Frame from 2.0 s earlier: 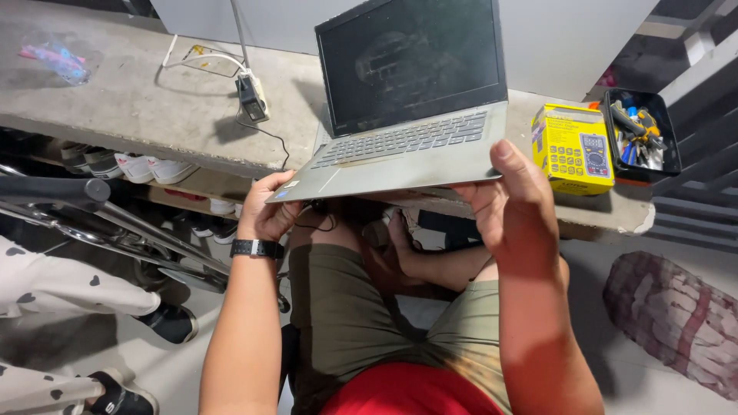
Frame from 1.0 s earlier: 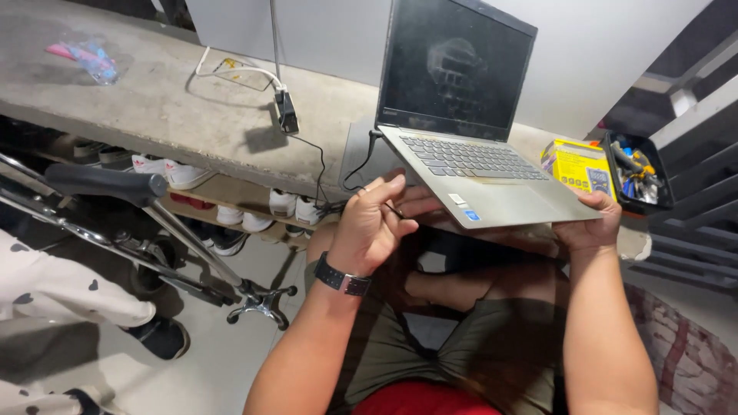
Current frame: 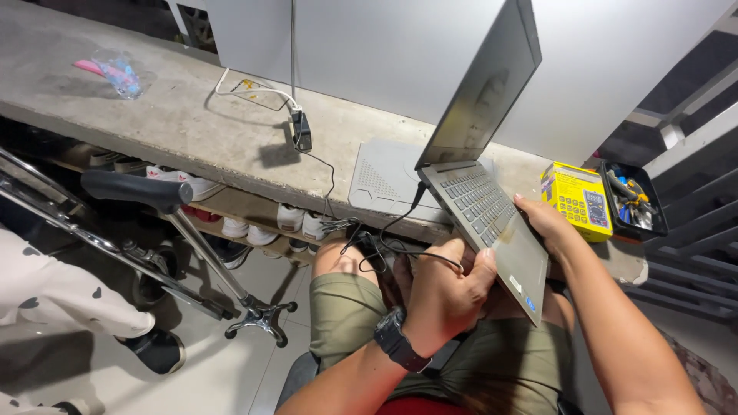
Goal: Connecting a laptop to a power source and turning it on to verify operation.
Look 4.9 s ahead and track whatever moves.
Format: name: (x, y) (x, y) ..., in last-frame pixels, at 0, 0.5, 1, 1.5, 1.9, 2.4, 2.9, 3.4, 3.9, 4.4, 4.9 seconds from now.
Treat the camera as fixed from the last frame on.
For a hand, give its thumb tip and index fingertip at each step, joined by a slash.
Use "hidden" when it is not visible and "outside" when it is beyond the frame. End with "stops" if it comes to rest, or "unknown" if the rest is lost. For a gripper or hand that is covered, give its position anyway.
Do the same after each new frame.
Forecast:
silver Lenovo laptop: (467, 173) (479, 173) (482, 182) (492, 179) (489, 179) (550, 173) (524, 164) (494, 162) (488, 166) (483, 168) (476, 166)
black charger cable with plug: (398, 220) (410, 219) (428, 228) (450, 228) (446, 222) (500, 179) (505, 147) (454, 157) (442, 155) (433, 158) (431, 163)
left hand: (487, 249)/(453, 280) (500, 258)/(486, 278) (529, 267)/(511, 289) (554, 277)/(540, 283) (547, 272)/(534, 275) (482, 243)/(456, 179) (489, 147)/(499, 119) (453, 172)/(450, 144) (437, 163)/(441, 142) (430, 161)/(432, 145) (424, 157)/(426, 149)
right hand: (515, 195)/(504, 206) (520, 195)/(510, 204) (510, 196)/(509, 203) (511, 192)/(507, 202) (511, 193)/(507, 202) (535, 191)/(519, 201) (527, 179)/(526, 194) (519, 180)/(526, 196) (523, 186)/(526, 197) (523, 189)/(522, 198) (512, 187)/(518, 203)

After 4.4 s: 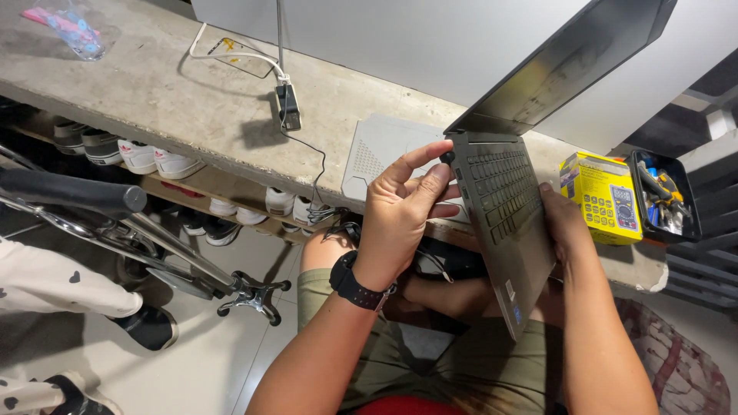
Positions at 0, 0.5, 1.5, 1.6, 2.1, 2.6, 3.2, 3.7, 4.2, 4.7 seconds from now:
silver Lenovo laptop: (498, 156) (491, 154) (481, 156) (482, 156) (474, 152) (459, 157) (478, 161) (487, 159) stops
black charger cable with plug: (446, 161) (443, 167) (424, 172) (423, 172) (404, 168) (381, 176) (422, 177) (431, 176) stops
left hand: (443, 168)/(446, 146) (436, 161)/(438, 148) (416, 158)/(417, 147) (415, 157)/(416, 146) (395, 154)/(396, 144) (377, 162)/(376, 151) (409, 168)/(408, 156) (422, 166)/(422, 154) stops

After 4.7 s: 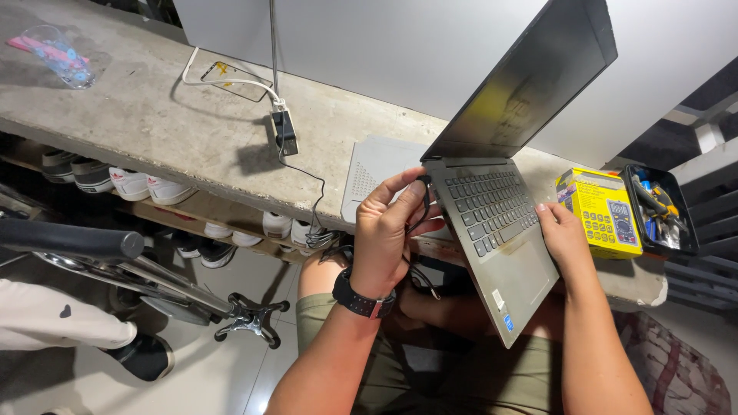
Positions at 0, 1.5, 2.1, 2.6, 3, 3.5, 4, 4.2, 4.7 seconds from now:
silver Lenovo laptop: (479, 171) (474, 169) (472, 170) (472, 169) (471, 170) (465, 166) (458, 168) stops
black charger cable with plug: (427, 196) (420, 196) (416, 197) (414, 196) (410, 197) (370, 223) (364, 215) stops
left hand: (417, 187)/(418, 175) (410, 187)/(410, 177) (407, 186)/(407, 175) (405, 184)/(405, 173) (403, 184)/(402, 173) (382, 164)/(388, 167) (379, 176)/(371, 176) (375, 176)/(369, 175) (372, 179)/(377, 188)
right hand: (541, 204)/(536, 206) (542, 205)/(535, 208) (541, 206)/(535, 210) (541, 207)/(535, 210) (541, 209)/(536, 211) (546, 214)/(548, 215) (542, 217)/(545, 219) (541, 225)/(543, 216) (549, 237)/(543, 216)

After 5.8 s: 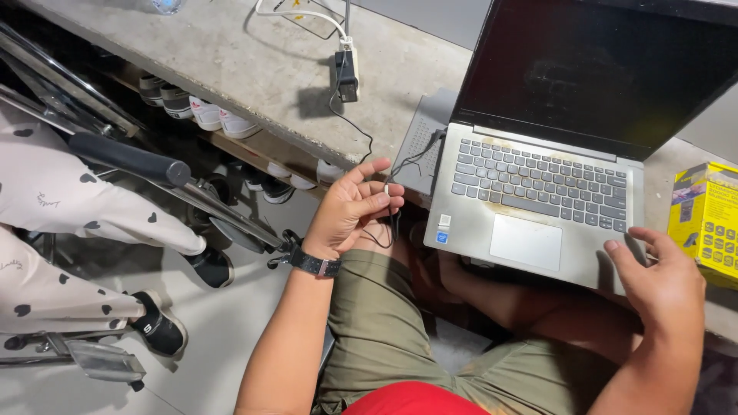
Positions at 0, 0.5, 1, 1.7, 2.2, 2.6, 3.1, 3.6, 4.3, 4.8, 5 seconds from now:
black charger cable with plug: (406, 163) (402, 158) (422, 158) stops
left hand: (389, 197)/(388, 165) (387, 205)/(396, 182) (455, 191)/(456, 173) (469, 198)/(468, 171) (498, 210)/(477, 170) (495, 209)/(476, 168) (496, 208)/(481, 170) (494, 209)/(484, 173) (495, 211)/(483, 180) stops
right hand: (611, 246)/(630, 234) (594, 252)/(620, 238) (589, 249)/(618, 233) (564, 230)/(586, 216) (573, 231)/(585, 223) (633, 214)/(628, 179) (636, 208)/(622, 181) (637, 208)/(624, 179) (624, 191)/(625, 179) (625, 197)/(625, 180) (636, 213)/(625, 179)

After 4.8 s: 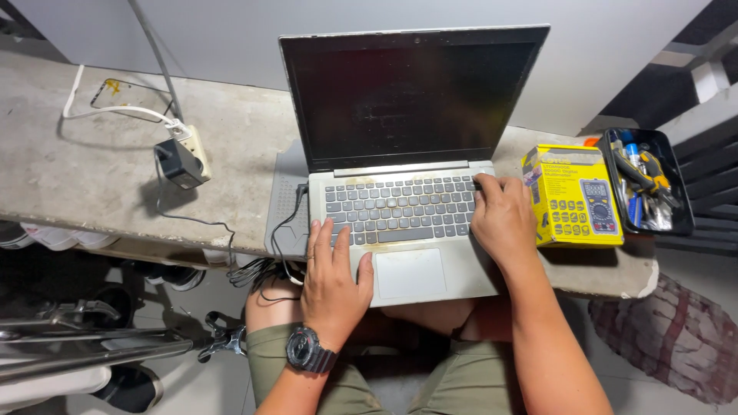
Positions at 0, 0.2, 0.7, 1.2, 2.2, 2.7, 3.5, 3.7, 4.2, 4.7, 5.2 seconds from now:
right hand: (482, 196)/(477, 179) (497, 206)/(479, 177) (495, 203)/(477, 179) (497, 198)/(491, 165) (499, 205)/(489, 166) (500, 207)/(482, 170) (469, 205)/(481, 177) (468, 204)/(481, 177) (467, 207)/(482, 178) (461, 220)/(480, 184) (459, 206)/(470, 178)

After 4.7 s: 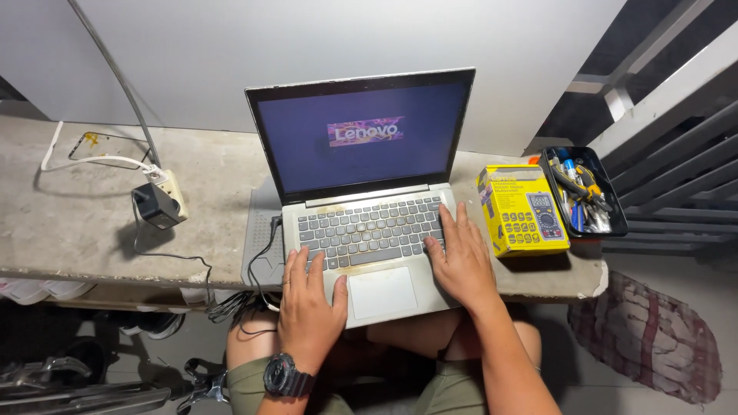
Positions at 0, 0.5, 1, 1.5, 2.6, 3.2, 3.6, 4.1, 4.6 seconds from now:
right hand: (428, 239)/(442, 205) (424, 225)/(431, 199) (352, 185)/(351, 141) (341, 192)/(319, 158) (356, 244)/(352, 249) (480, 246)/(473, 275) (471, 239)/(467, 236) (460, 248)/(467, 243) (451, 249)/(452, 240)

